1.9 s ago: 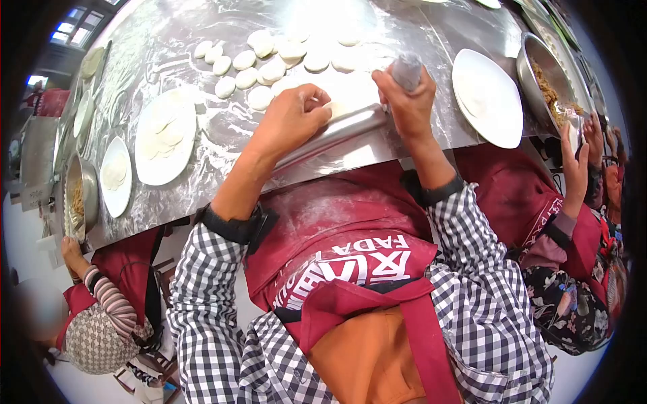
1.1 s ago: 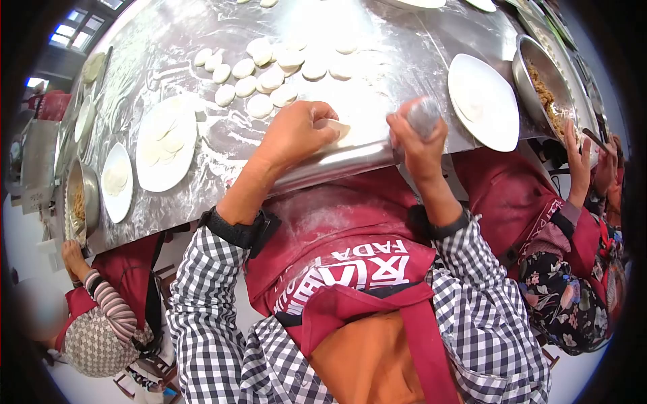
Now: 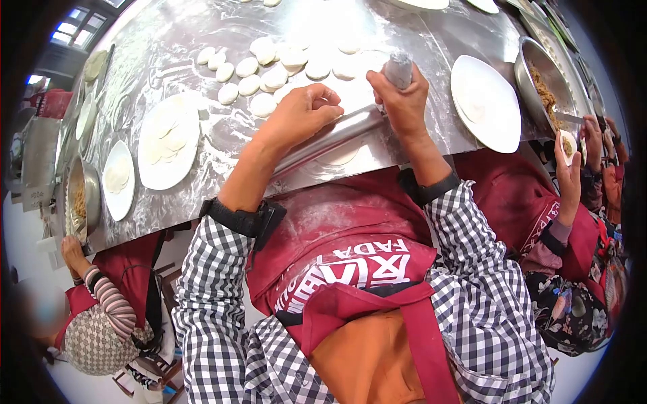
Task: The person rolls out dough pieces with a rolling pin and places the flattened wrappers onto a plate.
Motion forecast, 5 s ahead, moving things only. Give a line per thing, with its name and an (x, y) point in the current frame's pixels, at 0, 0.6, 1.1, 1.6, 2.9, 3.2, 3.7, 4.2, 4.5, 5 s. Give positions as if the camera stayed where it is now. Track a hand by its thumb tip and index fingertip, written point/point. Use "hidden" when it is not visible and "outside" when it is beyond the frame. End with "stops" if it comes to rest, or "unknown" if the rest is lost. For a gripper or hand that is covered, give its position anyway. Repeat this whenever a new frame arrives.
steel rolling pin with upright handle: (336, 134) (339, 157) (316, 171) (317, 170) (330, 178) (338, 190) (340, 191) (341, 196) (338, 176) (335, 166)
round white dough piece: (334, 110) (331, 134) (219, 127) (166, 127) stops
round white dough piece: (263, 105) (263, 105) (263, 105) (259, 103) (308, 148) (311, 167) (333, 168) (334, 135) (327, 146) (333, 143)
left hand: (334, 112)/(334, 108) (328, 134)/(327, 127) (203, 123)/(204, 114) (247, 101)/(245, 90) (302, 150)/(304, 140) (310, 159)/(316, 153) (329, 160)/(331, 153) (332, 124)/(331, 116) (319, 136)/(318, 133) (316, 138)/(320, 133)
right hand: (371, 78)/(383, 79) (385, 103)/(396, 106) (392, 129)/(403, 130) (388, 127)/(401, 126) (396, 165)/(408, 161) (401, 219)/(418, 208) (397, 221)/(413, 209) (393, 232)/(414, 221) (391, 167)/(408, 158) (391, 130)/(401, 129)

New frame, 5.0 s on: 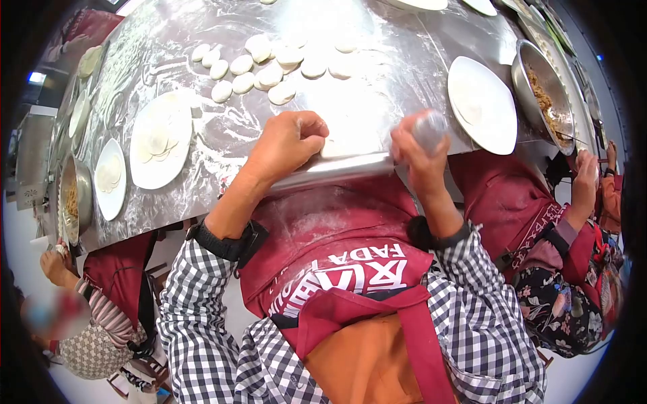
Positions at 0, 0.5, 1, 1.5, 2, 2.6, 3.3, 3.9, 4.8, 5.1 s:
steel rolling pin with upright handle: (336, 169) (334, 172) (334, 170) (334, 165) (335, 155) (335, 162) (337, 170) (336, 171) (332, 141) (334, 168)
round white dough piece: (333, 145) (337, 145) (337, 140) (343, 139) (346, 129) (347, 131) (343, 128) (341, 127) (342, 117) (340, 136)
left hand: (316, 140)/(320, 135) (319, 136)/(323, 130) (324, 124)/(324, 118) (333, 128)/(331, 121) (334, 122)/(330, 120) (341, 124)/(340, 122) (331, 119)/(330, 120) (335, 122)/(334, 119) (341, 117)/(337, 114) (338, 128)/(338, 126)
right hand: (393, 132)/(403, 131) (393, 135)/(402, 135) (392, 134)/(404, 136) (391, 126)/(401, 128) (383, 107)/(394, 109) (387, 117)/(398, 118) (394, 134)/(405, 135) (394, 136)/(406, 137) (374, 85)/(385, 87) (391, 127)/(404, 126)

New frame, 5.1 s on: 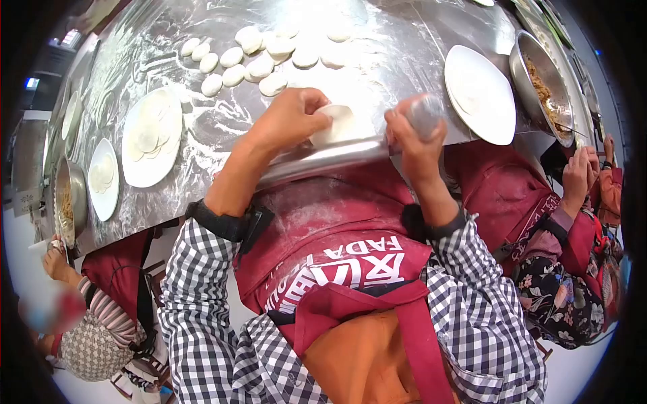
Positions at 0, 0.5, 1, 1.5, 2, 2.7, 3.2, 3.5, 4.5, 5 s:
steel rolling pin with upright handle: (328, 159) (329, 164) (329, 148) (311, 161) (316, 162) (329, 158) (330, 141) (330, 159) (328, 165) (328, 152)
round white dough piece: (333, 125) (331, 125) (336, 119) (151, 131) stops
round white dough piece: (273, 84) (273, 84) (273, 84) (273, 84) (273, 82) (315, 118) (329, 121) (339, 131) (338, 132) (342, 127)
left hand: (330, 117)/(330, 115) (325, 113)/(325, 109) (336, 118)/(330, 111) (138, 121)/(130, 108) (267, 83)/(267, 80) (315, 109)/(304, 101) (336, 119)/(331, 114) (330, 119)/(328, 117) (324, 117)/(326, 110) (331, 115)/(330, 109)
right hand: (385, 115)/(398, 114) (389, 125)/(402, 128) (378, 96)/(389, 96) (385, 109)/(397, 112) (384, 115)/(398, 117) (384, 116)/(399, 116) (371, 89)/(387, 85) (381, 117)/(394, 117) (384, 131)/(397, 130) (379, 109)/(391, 109)

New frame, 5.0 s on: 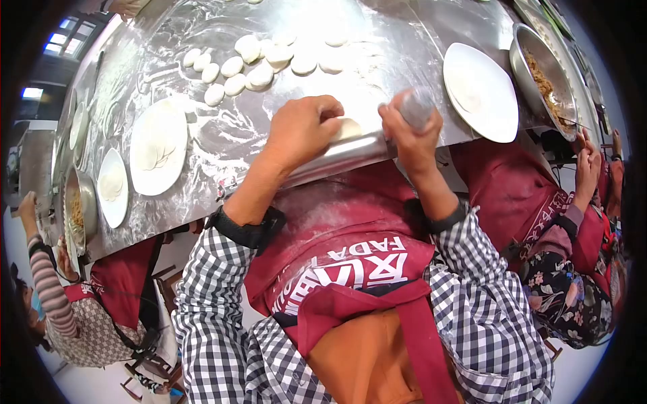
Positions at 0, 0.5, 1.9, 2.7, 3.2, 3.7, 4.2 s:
steel rolling pin with upright handle: (332, 156) (328, 143) (325, 168) (322, 138) (326, 151) (325, 168) (325, 155)
round white dough piece: (345, 130) (344, 120) (324, 129) (326, 117) (327, 127) (320, 131) (326, 125)
left hand: (333, 118)/(333, 113) (334, 115)/(332, 111) (316, 119)/(318, 115) (323, 114)/(322, 110) (323, 123)/(320, 119) (318, 121)/(319, 117) (324, 127)/(324, 118)
right hand: (380, 110)/(393, 110) (372, 94)/(386, 95) (382, 128)/(396, 127) (363, 84)/(376, 82) (372, 101)/(384, 99) (384, 124)/(397, 125) (375, 108)/(387, 108)

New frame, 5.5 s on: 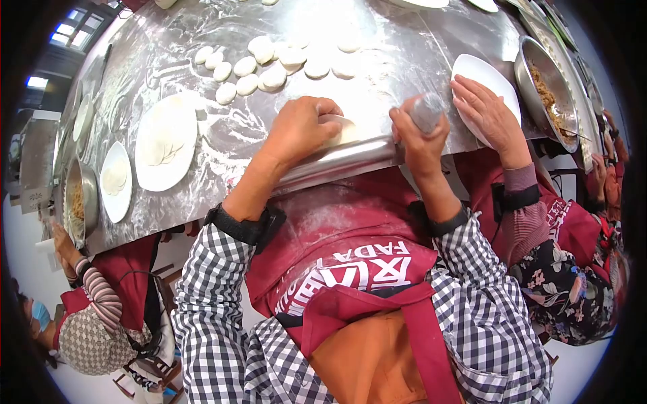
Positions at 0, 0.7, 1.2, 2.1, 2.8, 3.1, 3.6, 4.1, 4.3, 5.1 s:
steel rolling pin with upright handle: (338, 160) (328, 169) (324, 170) (340, 167) (342, 157) (342, 159) (342, 169) (341, 170) (337, 146) (338, 142)
round white dough piece: (337, 131) (322, 139) (169, 139) stops
round white dough piece: (225, 93) (225, 93) (225, 93) (327, 136) (341, 136) (338, 138) (342, 146) (342, 146) (342, 126) (341, 123)
left hand: (333, 125)/(331, 118) (325, 133)/(322, 123) (176, 111)/(172, 93) (325, 140)/(321, 120) (335, 131)/(333, 128) (328, 139)/(328, 136) (327, 143)/(328, 137) (326, 131)/(327, 125) (330, 127)/(331, 124) (327, 120)/(326, 115)
right hand: (389, 115)/(402, 112) (396, 126)/(406, 130) (395, 118)/(407, 121) (394, 127)/(411, 128) (388, 108)/(401, 109) (390, 113)/(403, 114) (397, 131)/(409, 132) (397, 129)/(410, 128) (381, 91)/(394, 91) (379, 85)/(392, 86)

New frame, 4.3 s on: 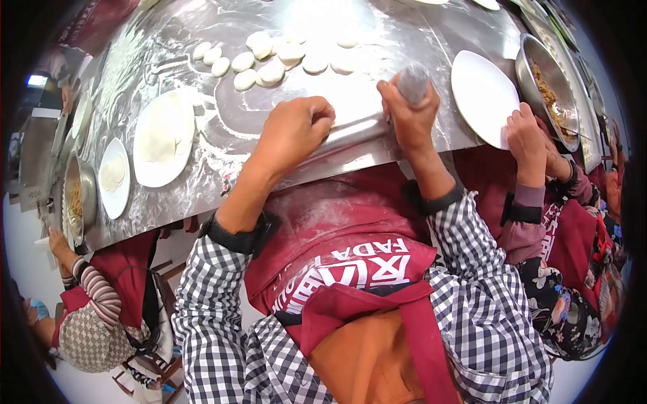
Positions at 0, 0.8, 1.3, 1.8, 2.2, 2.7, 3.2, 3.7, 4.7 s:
steel rolling pin with upright handle: (334, 141) (335, 138) (334, 141) (335, 160) (336, 153) (335, 142) (336, 152) (336, 171) (335, 142)
round white dough piece: (339, 121) (338, 119) (339, 120) (336, 132) (336, 125) (336, 121) (341, 123) (339, 135) (340, 116)
right hand: (379, 86)/(392, 86) (376, 80)/(390, 82) (377, 85)/(390, 86) (391, 117)/(403, 119) (387, 104)/(398, 105) (379, 89)/(392, 91) (386, 105)/(397, 106) (396, 141)/(408, 141) (380, 89)/(391, 89)

